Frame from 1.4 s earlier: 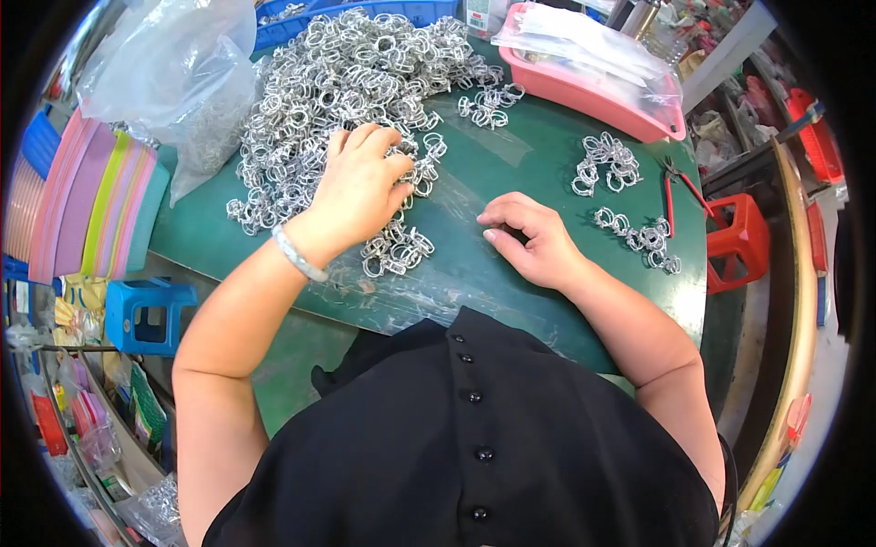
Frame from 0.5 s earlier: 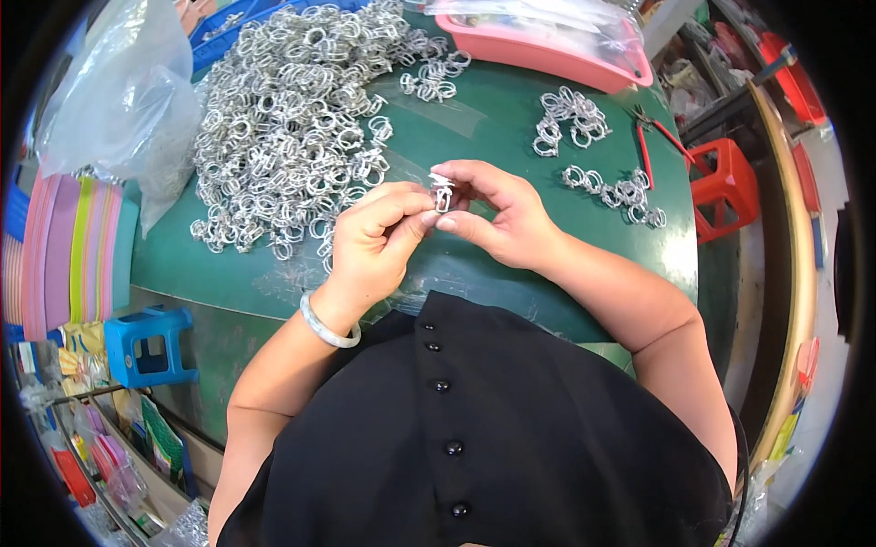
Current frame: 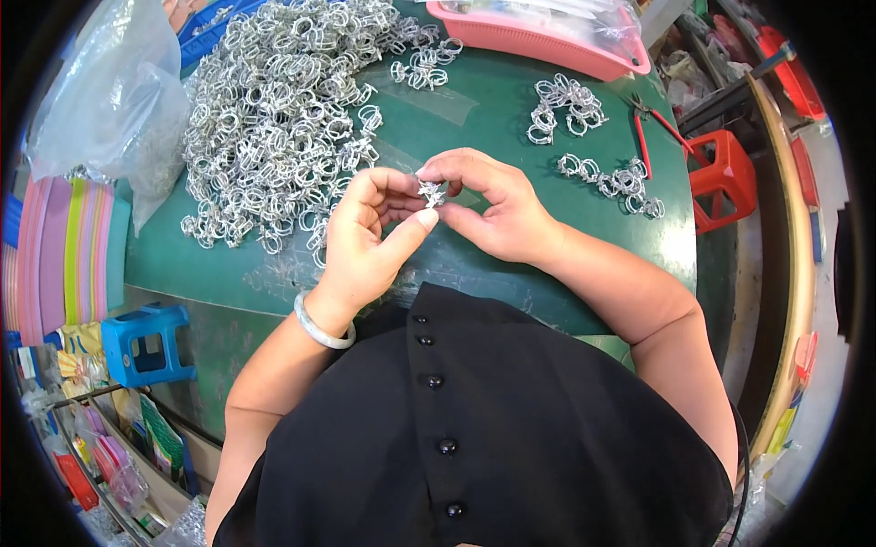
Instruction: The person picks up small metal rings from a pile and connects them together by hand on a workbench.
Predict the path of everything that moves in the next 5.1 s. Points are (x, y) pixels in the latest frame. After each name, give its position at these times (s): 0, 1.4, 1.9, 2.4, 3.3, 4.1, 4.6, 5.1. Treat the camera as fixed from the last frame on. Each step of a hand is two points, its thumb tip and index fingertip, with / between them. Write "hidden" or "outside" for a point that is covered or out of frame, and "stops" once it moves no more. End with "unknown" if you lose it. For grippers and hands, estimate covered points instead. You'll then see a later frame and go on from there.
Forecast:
left hand: (426, 217)/(420, 183) (415, 202)/(422, 174) (408, 198)/(423, 175) (404, 192)/(425, 179) (398, 190)/(420, 176) (399, 189)/(419, 172) (407, 199)/(416, 168) (415, 207)/(405, 158)
right hand: (442, 207)/(428, 176) (436, 213)/(434, 174) (434, 222)/(436, 179) (429, 229)/(439, 183) (436, 212)/(435, 176) (442, 204)/(436, 163) (443, 195)/(437, 175) (441, 203)/(434, 173)

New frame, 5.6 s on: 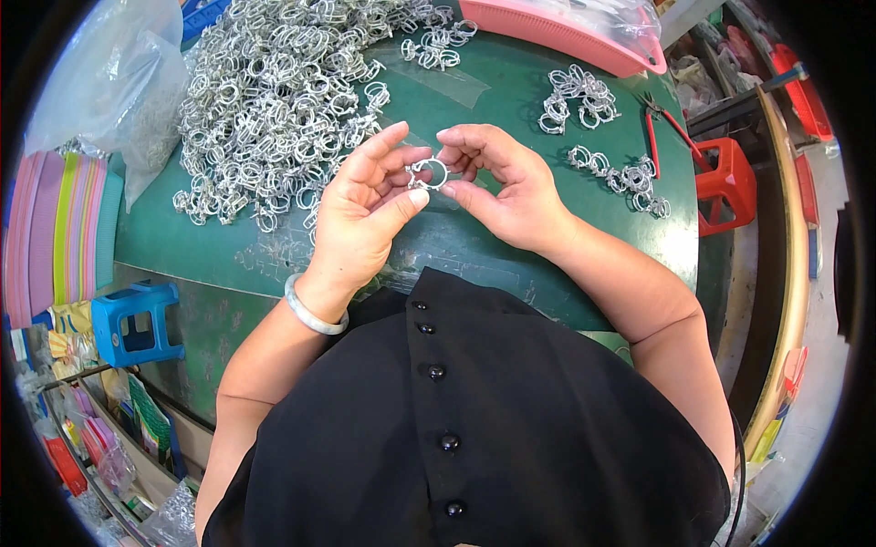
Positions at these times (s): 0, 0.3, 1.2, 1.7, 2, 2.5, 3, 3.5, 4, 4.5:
silver wire ring clamp: (428, 174) (371, 159) (318, 199) (336, 233) (345, 238) hidden hidden hidden hidden (349, 236)
silver wire ring clamp: hidden hidden (371, 201) (375, 181) (382, 181) (383, 185) stops
right hand: (450, 188)/(445, 139) (447, 187)/(438, 149) (389, 210)/(390, 195) (398, 182)/(385, 174) (400, 177)/(383, 177) (402, 180)/(383, 181) (402, 179)/(384, 177) (404, 181)/(388, 174) (401, 186)/(388, 181) (401, 185)/(387, 185)

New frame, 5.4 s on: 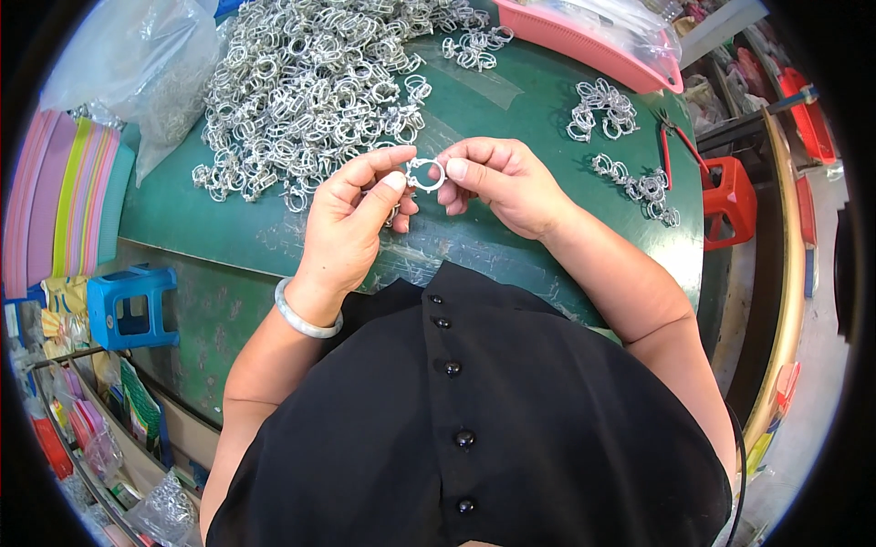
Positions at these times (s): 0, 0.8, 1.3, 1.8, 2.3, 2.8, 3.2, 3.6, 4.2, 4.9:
silver wire ring clamp: (391, 215) (370, 195) (372, 196) (395, 206) (350, 190) (353, 204) hidden hidden hidden hidden
silver wire ring clamp: (426, 175) (424, 178) (427, 175) (414, 168) (346, 164) (357, 187) hidden hidden hidden hidden
silver wire ring clamp: hidden hidden hidden hidden hidden (407, 191) (415, 178) (416, 177) (417, 170) (420, 171)
silver wire ring clamp: hidden hidden hidden hidden hidden (422, 190) (431, 177) (433, 177) (433, 168) (435, 160)
left hand: (400, 175)/(412, 151) (411, 190)/(401, 142) (417, 197)/(398, 137) (395, 183)/(401, 142) (298, 152)/(333, 147) (339, 165)/(357, 143) (408, 195)/(407, 159) (410, 185)/(407, 171) (414, 179)/(404, 174) (411, 173)/(405, 179)
right hand: (452, 165)/(434, 173) (445, 188)/(434, 156) (446, 194)/(440, 137) (446, 192)/(442, 141) (430, 207)/(416, 174) (437, 189)/(430, 177) (441, 173)/(422, 163) (430, 199)/(416, 158) (437, 184)/(415, 152) (445, 167)/(421, 147)

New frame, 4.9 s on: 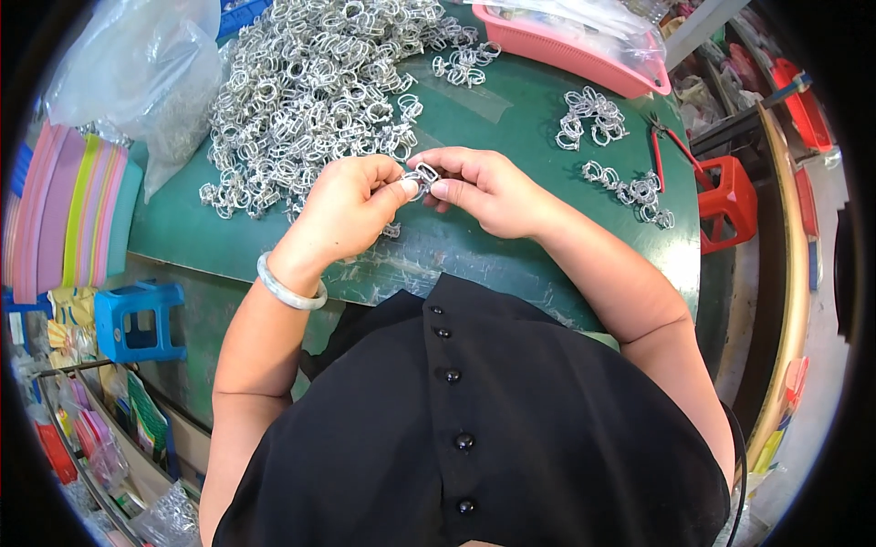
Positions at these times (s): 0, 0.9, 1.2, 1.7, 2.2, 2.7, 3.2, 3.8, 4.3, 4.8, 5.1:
silver wire ring clamp: (413, 186) (438, 165) (428, 163) (428, 161) (433, 169) (440, 183) (451, 170) (445, 170) (440, 164) stops
silver wire ring clamp: (427, 175) (452, 153) (460, 147) (603, 94) hidden hidden hidden hidden hidden hidden hidden
left hand: (405, 189)/(400, 194) (428, 176)/(421, 173) (419, 176)/(412, 166) (421, 178)/(424, 170) (424, 174)/(436, 160) (430, 183)/(442, 182) (428, 179)/(437, 174) (430, 177)/(436, 179) (417, 169)/(437, 169) stops
right hand: (437, 181)/(414, 163) (456, 162)/(430, 147) (466, 150)/(444, 139) (604, 105)/(603, 81) (529, 151)/(515, 108) (446, 211)/(434, 170) (452, 194)/(442, 155) (452, 196)/(446, 154) (460, 178)/(447, 150) (460, 169)/(447, 161) (460, 171)/(446, 162)

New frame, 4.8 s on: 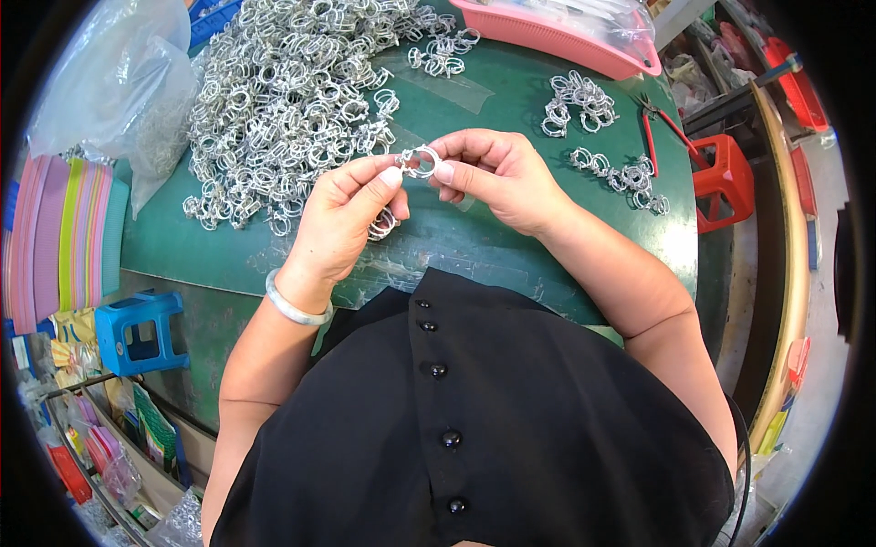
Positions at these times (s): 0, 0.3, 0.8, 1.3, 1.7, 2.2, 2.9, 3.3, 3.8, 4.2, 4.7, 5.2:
silver wire ring clamp: (381, 226) (380, 226) (380, 223) (388, 224) (391, 220) (384, 212) (271, 216) (271, 237) (308, 228) (339, 221) (379, 213) (377, 216)
silver wire ring clamp: (419, 161) (418, 161) (417, 163) (422, 166) (419, 165) (411, 156) (282, 155) (282, 207) hidden hidden hidden hidden
silver wire ring clamp: (372, 233) (372, 233) (372, 233) (372, 233) (372, 233) (372, 233) (372, 233) (366, 218) (405, 164) (419, 156) (416, 151) (418, 161)
left hand: (394, 171)/(414, 164) (392, 169)/(415, 161) (395, 169)/(412, 156) (406, 185)/(407, 144) (405, 178)/(415, 151) (400, 168)/(424, 152) (272, 174)/(294, 134) (235, 187)/(283, 178) (377, 198)/(379, 179) (407, 171)/(409, 166) (386, 160)/(405, 159) (384, 161)/(402, 170)
right hand: (438, 167)/(425, 159) (439, 168)/(424, 160) (443, 173)/(424, 161) (443, 182)/(430, 148) (447, 179)/(434, 151) (449, 173)/(432, 148) (425, 216)/(414, 196) (386, 226)/(384, 211) (425, 153)/(416, 160) (441, 145)/(424, 151) (445, 135)/(429, 151) (440, 147)/(428, 163)

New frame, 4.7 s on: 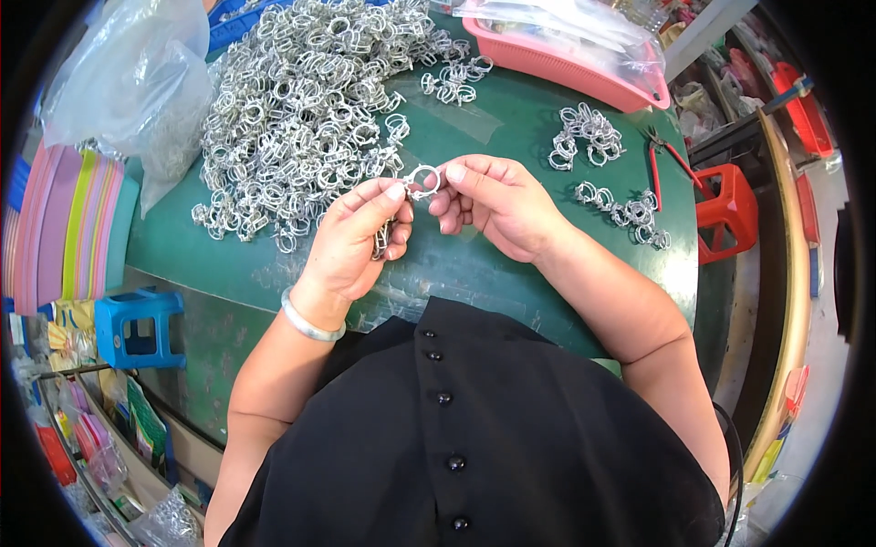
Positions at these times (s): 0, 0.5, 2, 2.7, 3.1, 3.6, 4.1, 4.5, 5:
silver wire ring clamp: (383, 239) (382, 242) (385, 247) (378, 239) (384, 243) (386, 249) (401, 253) stops
left hand: (393, 187)/(412, 188) (391, 188)/(409, 198) (389, 189)/(422, 201) (379, 183)/(399, 191) (382, 178)/(411, 197) (382, 182)/(412, 207) (401, 187)/(427, 204) stops
right hand: (452, 166)/(436, 182) (447, 179)/(434, 193) (444, 203)/(430, 182) (440, 202)/(427, 178) (442, 194)/(430, 175) (444, 191)/(432, 186) (447, 186)/(433, 180) stops

